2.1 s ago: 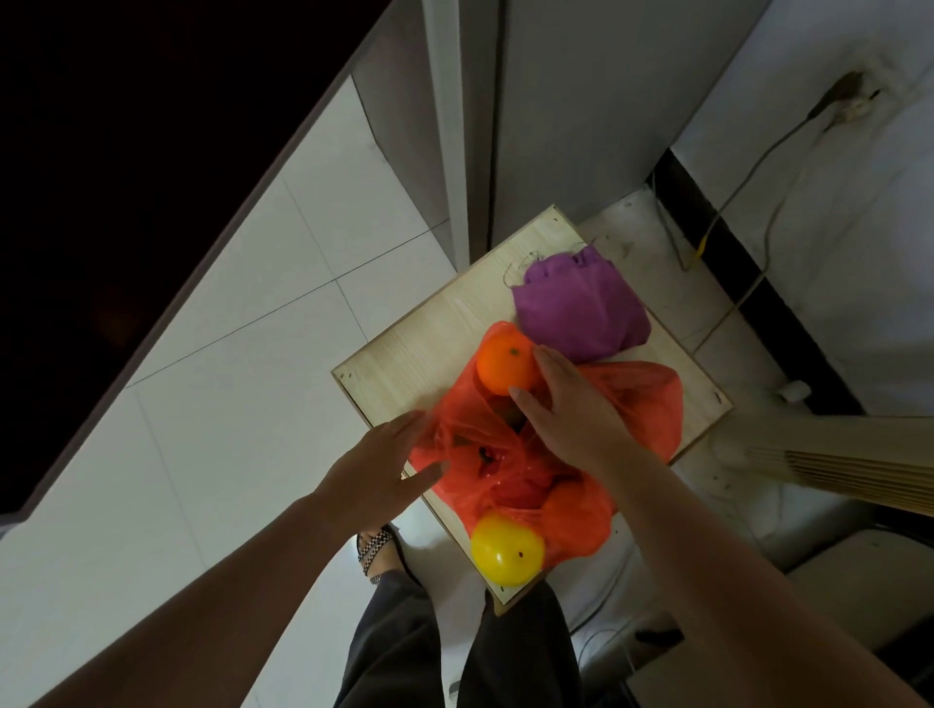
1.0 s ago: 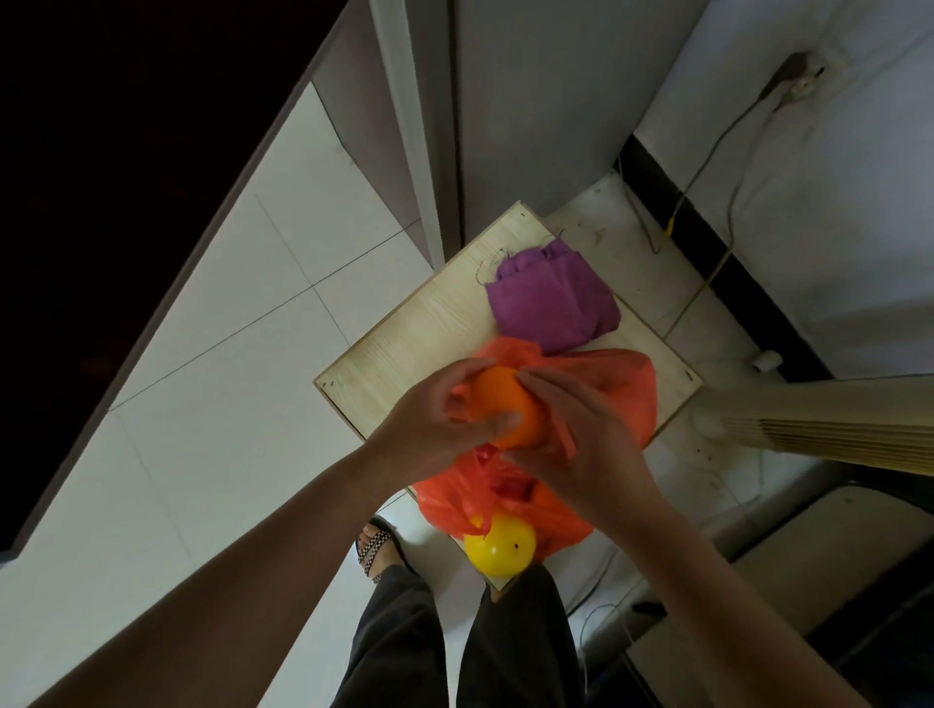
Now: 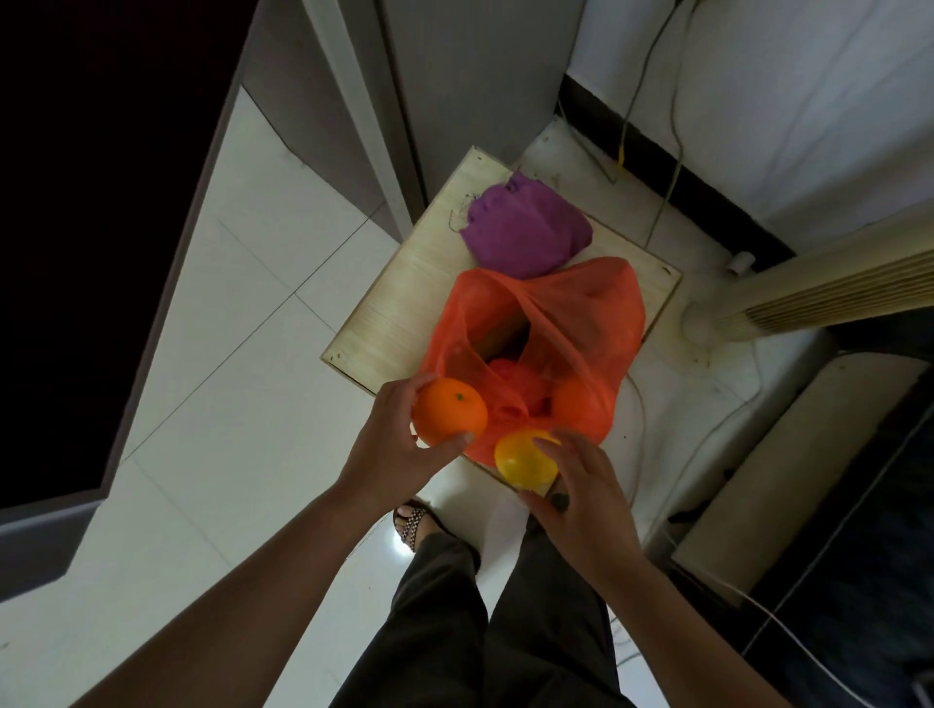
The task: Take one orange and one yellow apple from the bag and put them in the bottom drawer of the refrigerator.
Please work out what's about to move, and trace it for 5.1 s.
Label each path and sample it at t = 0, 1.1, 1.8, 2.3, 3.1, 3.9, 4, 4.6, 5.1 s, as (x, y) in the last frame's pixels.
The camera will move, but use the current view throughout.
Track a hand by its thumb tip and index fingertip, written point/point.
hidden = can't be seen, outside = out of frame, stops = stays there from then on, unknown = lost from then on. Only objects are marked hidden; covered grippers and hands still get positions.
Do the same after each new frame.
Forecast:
small orange: (450, 413) (476, 474) hidden hidden hidden hidden hidden outside outside
yellow apple: (527, 458) (648, 470) hidden hidden hidden hidden hidden outside outside
left hand: (471, 438)/(437, 373) (506, 521)/(450, 400) unknown
right hand: (517, 489)/(535, 437) (636, 542)/(713, 438) unknown

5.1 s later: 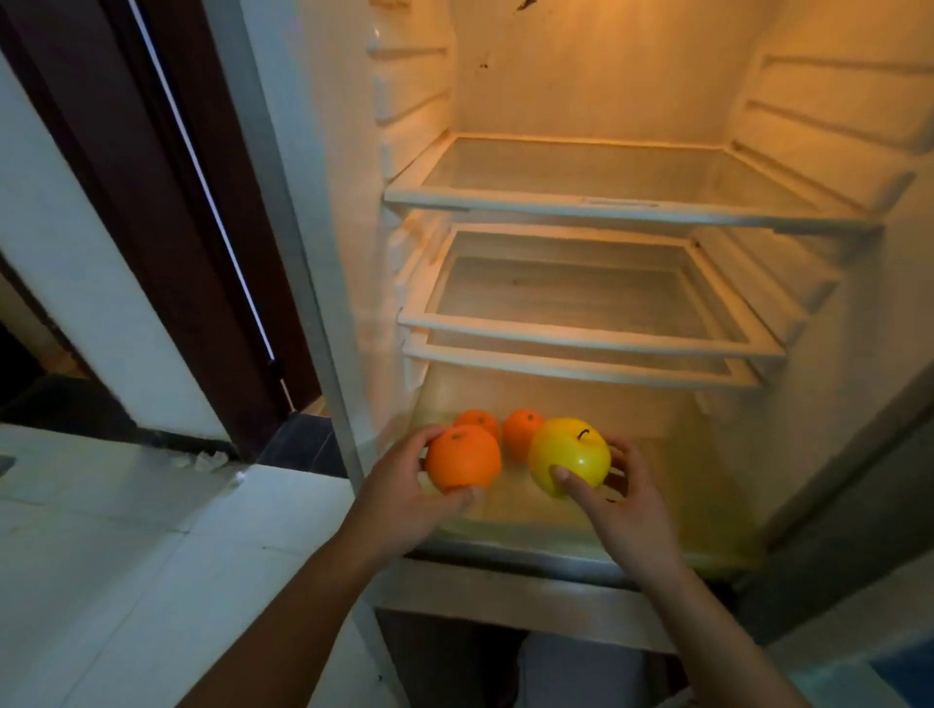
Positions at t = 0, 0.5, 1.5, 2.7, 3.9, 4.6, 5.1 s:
small orange: (464, 460) (479, 454) (466, 488) stops
yellow apple: (569, 457) (530, 449) (521, 473) (522, 472) (524, 480) stops
left hand: (479, 488)/(451, 422) (492, 478)/(480, 435) (476, 500)/(465, 461) (478, 489)/(460, 451) (450, 466)/(452, 431) (453, 660)/(476, 608) outside
right hand: (557, 473)/(590, 438) (517, 460)/(535, 433) (513, 482)/(518, 464) (518, 478)/(530, 453) (485, 498)/(497, 457) outside outside

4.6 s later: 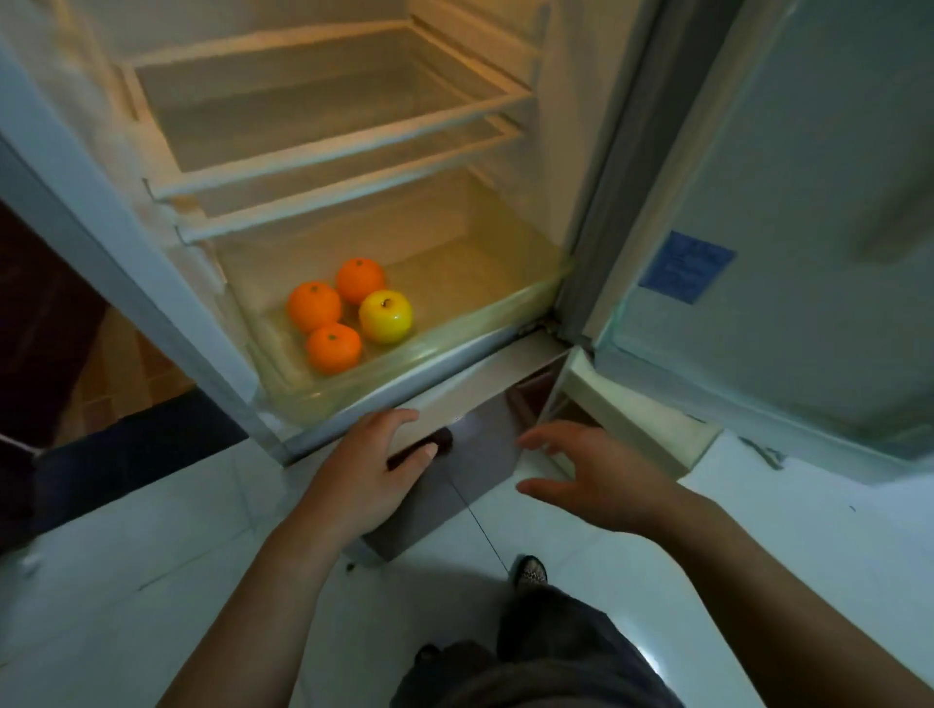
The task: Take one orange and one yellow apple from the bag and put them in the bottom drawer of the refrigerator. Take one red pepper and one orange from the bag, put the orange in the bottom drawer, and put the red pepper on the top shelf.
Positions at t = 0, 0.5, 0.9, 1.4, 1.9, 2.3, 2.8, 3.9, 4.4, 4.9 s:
red plastic bag: hidden hidden hidden (724, 360) (724, 360) (724, 360) (724, 360) (724, 360) (724, 360) (691, 365)
left hand: (434, 438)/(424, 402) (644, 479)/(627, 438) outside outside outside outside outside (788, 305)/(759, 312) (737, 360)/(716, 368) (712, 380)/(692, 401)
right hand: (515, 480)/(511, 430) (710, 537)/(701, 482) outside outside outside outside outside (793, 275)/(765, 273) (731, 325)/(686, 325) (711, 332)/(684, 329)

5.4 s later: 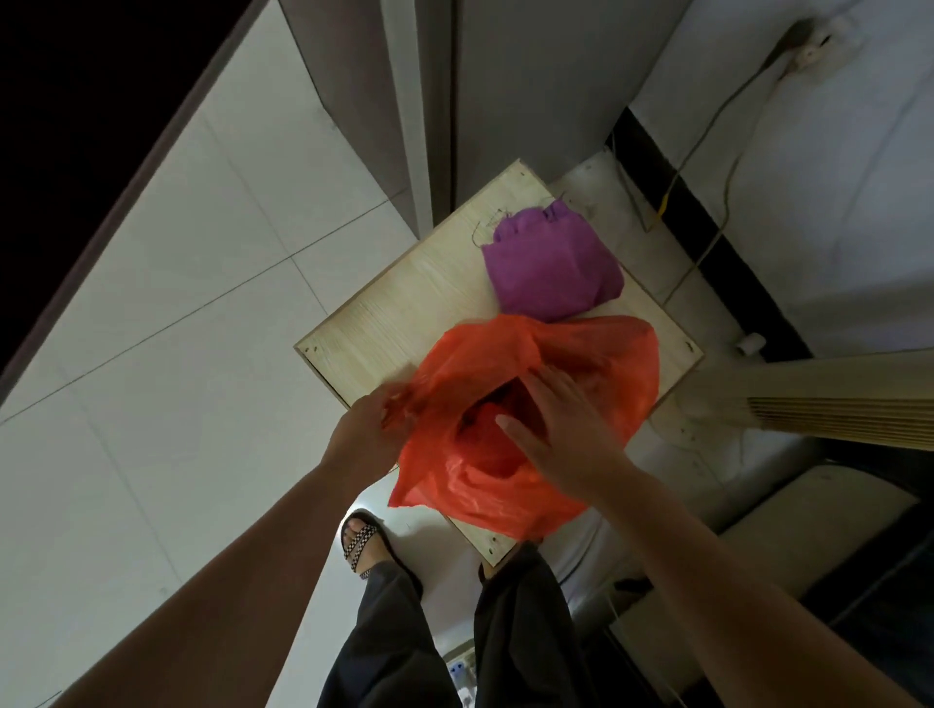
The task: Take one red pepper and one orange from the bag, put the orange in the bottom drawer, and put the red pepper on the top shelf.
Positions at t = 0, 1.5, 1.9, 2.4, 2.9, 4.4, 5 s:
red plastic bag: (518, 416) (541, 415) (531, 414) (538, 404) (542, 401) (582, 426) (582, 426)
red bell pepper: (489, 435) (489, 435) (489, 435) (478, 445) (522, 419) (515, 442) (512, 421)
left hand: (416, 409)/(410, 383) (481, 465)/(483, 381) (489, 482)/(488, 374) (439, 487)/(443, 382) (468, 404)/(463, 366) (539, 496)/(510, 388) (530, 476)/(514, 364)
right hand: (498, 415)/(520, 354) (541, 409)/(552, 365) (567, 414)/(576, 377) (460, 492)/(489, 423) (501, 454)/(556, 383) (609, 510)/(640, 459) (566, 503)/(595, 450)

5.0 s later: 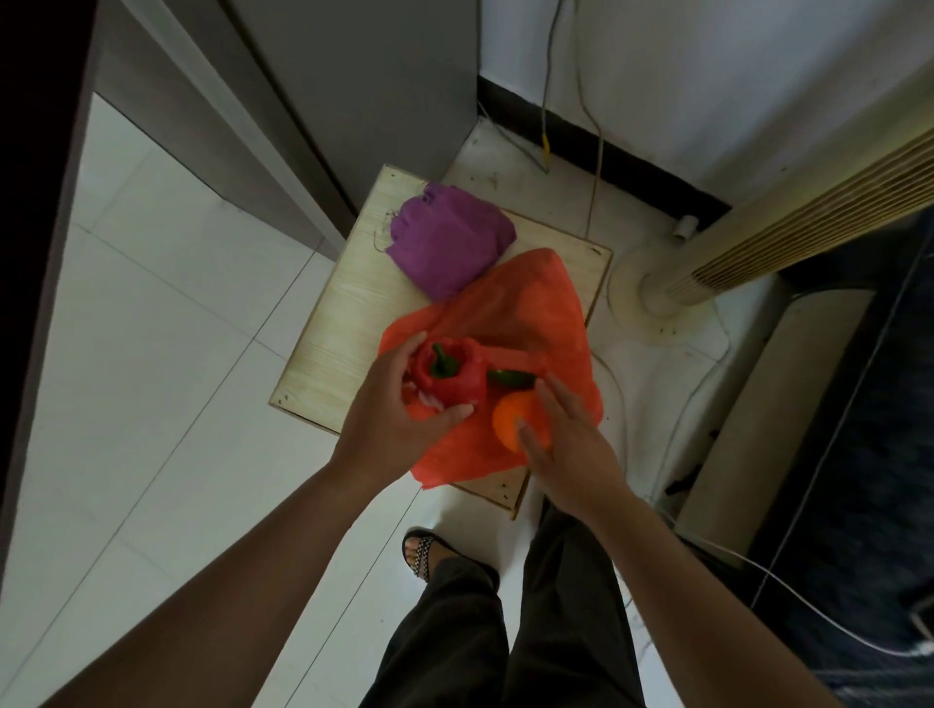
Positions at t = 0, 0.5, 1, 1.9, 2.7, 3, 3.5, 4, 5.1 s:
red plastic bag: (499, 350) (496, 353) (490, 351) (471, 455) (537, 415) (464, 386) (464, 386) hidden hidden
red bell pepper: (448, 374) (452, 399) (448, 404) (155, 459) hidden hidden hidden hidden hidden
large orange: (521, 420) (524, 422) (520, 424) (499, 404) outside outside hidden hidden hidden
left hand: (474, 408)/(426, 327) (477, 427)/(434, 361) (476, 427)/(429, 362) (262, 550)/(84, 280) unknown
right hand: (519, 418)/(537, 369) (544, 425)/(549, 383) (523, 454)/(533, 387) (438, 653)/(517, 291) unknown

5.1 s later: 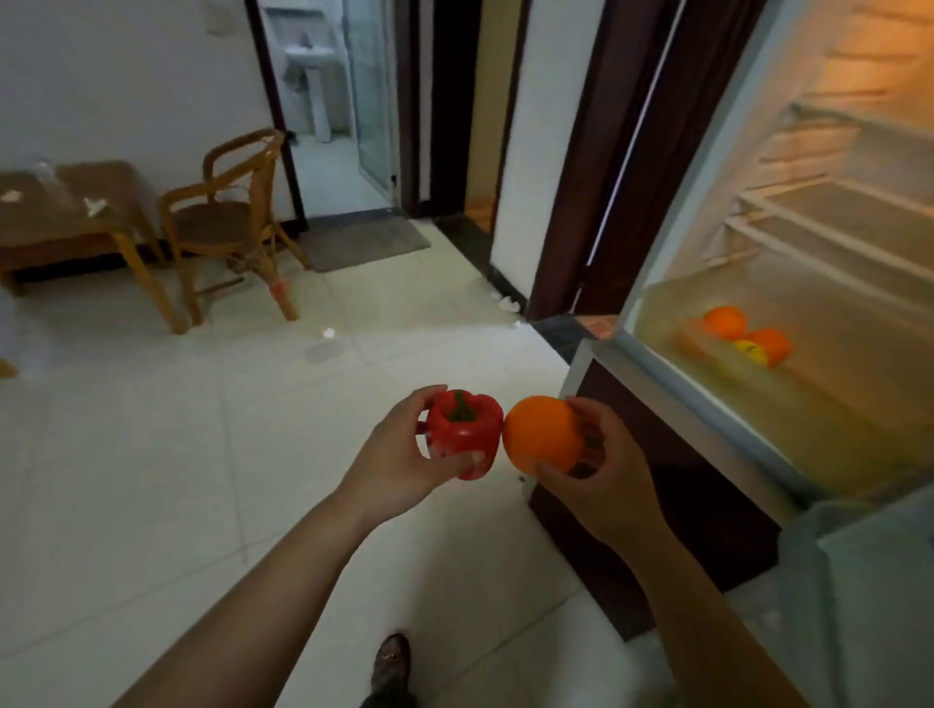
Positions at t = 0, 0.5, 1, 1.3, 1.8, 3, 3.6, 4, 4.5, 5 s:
red bell pepper: (464, 432) (615, 333) (721, 267) (741, 284) (736, 301) (735, 314) (749, 287) (740, 274) (745, 271) (757, 273)
large orange: (543, 435) (686, 306) (818, 276) (821, 304) (801, 328) (799, 289) stops
clear plastic fridge drawer: (788, 380) (788, 380) (788, 380) (788, 380) (788, 380) (788, 380) (768, 378) (770, 376) (786, 370) (796, 363)
left hand: (481, 454)/(452, 383) (620, 350)/(621, 299) (728, 280)/(721, 247) (750, 299)/(742, 273) (743, 319)/(741, 289) (739, 329)/(740, 298) (744, 299)/(760, 277) (740, 289)/(747, 267) (744, 292)/(750, 256) (759, 291)/(768, 255)
right hand: (525, 464)/(563, 400) (672, 368)/(712, 340) (793, 323)/(838, 311) (788, 351)/(830, 339) (771, 361)/(794, 368) (784, 350)/(792, 361) (747, 366)/(769, 360) (760, 352)/(784, 360) (786, 345)/(796, 362) (793, 345)/(804, 351)

